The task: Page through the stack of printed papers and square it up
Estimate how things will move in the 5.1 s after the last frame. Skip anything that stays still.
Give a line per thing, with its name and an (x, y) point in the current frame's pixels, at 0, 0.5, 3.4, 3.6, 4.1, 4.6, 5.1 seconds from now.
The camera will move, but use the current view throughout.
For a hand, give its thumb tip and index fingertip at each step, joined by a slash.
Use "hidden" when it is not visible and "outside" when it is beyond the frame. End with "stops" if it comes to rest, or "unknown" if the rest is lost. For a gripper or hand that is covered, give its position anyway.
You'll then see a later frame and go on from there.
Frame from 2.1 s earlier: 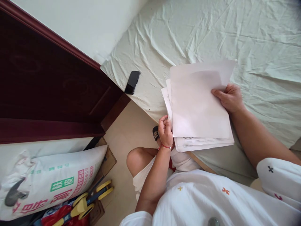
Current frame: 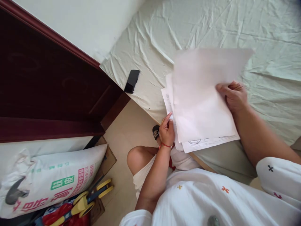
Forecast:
stack of printed white papers: (203, 102) (200, 103) (202, 103) (196, 108) (195, 108) (194, 108) (193, 113)
left hand: (171, 119)/(171, 114) (169, 119)/(170, 114) (170, 119)/(160, 111) (169, 119)/(161, 112) (169, 119)/(162, 113) stops
right hand: (216, 87)/(219, 84) (213, 88)/(215, 87) (217, 86)/(218, 87) (208, 92)/(211, 94) unknown

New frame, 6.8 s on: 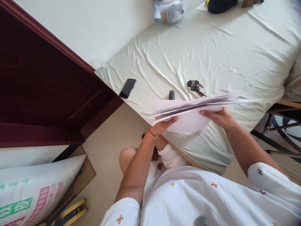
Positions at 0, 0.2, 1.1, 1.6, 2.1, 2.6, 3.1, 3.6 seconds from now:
stack of printed white papers: (190, 113) (191, 116) (187, 132) (187, 138) (189, 137) (192, 138) stops
left hand: (177, 119)/(175, 115) (175, 117)/(176, 114) (168, 112)/(171, 113) (171, 113)/(172, 108) (170, 107)/(171, 113) (170, 108)/(171, 110) (169, 109)/(171, 114) (169, 110)/(168, 111)
right hand: (199, 113)/(199, 108) (199, 116)/(197, 112) (196, 130)/(195, 132) (197, 123)/(197, 127) (200, 118)/(197, 121) (200, 117)/(199, 120) (204, 115)/(199, 118) (199, 113)/(198, 116)

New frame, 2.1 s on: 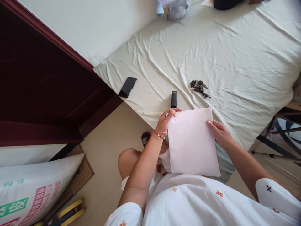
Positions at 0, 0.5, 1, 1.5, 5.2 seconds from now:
stack of printed white papers: (193, 142) (195, 142) (195, 140) (195, 142) (188, 118)
left hand: (174, 109)/(174, 116) (172, 109)/(173, 112) (171, 111)/(173, 115) (171, 112)/(170, 112) (169, 127)/(168, 136)
right hand: (205, 121)/(201, 124) (204, 120)/(203, 124) (209, 118)/(203, 121) (203, 116)/(202, 119) (200, 98)/(202, 99)

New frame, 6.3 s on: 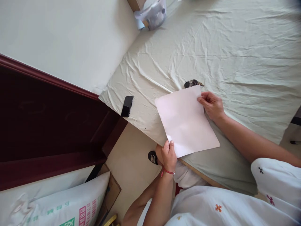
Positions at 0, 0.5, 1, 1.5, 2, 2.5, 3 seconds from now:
right hand: (197, 99)/(199, 98) (208, 108)/(209, 108) (201, 98)/(203, 103) (198, 100)/(198, 96) (199, 103)/(196, 95) (198, 103)/(199, 103) (197, 104)/(196, 95)

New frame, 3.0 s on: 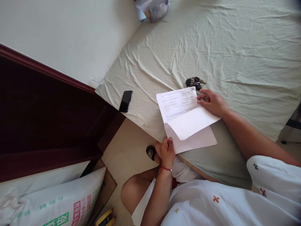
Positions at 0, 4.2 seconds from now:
left hand: (172, 137)/(173, 145) (165, 137)/(166, 139)
right hand: (198, 102)/(197, 92) (196, 102)/(199, 101)

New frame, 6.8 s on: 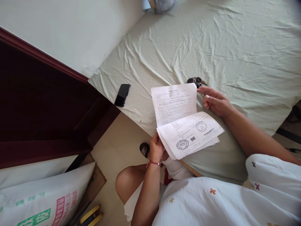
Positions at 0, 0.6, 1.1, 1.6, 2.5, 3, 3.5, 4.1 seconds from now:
right hand: (204, 97)/(200, 89) (205, 97)/(202, 89) (196, 105)/(198, 102) (196, 102)/(199, 99) (204, 109)/(203, 106) (212, 122)/(208, 122) (209, 117)/(207, 120) (209, 92)/(204, 94)

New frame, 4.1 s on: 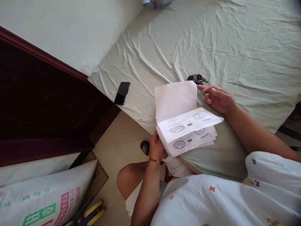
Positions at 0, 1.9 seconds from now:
stack of printed white papers: (182, 119) (187, 131)
right hand: (210, 90)/(205, 92) (217, 104)/(205, 112)

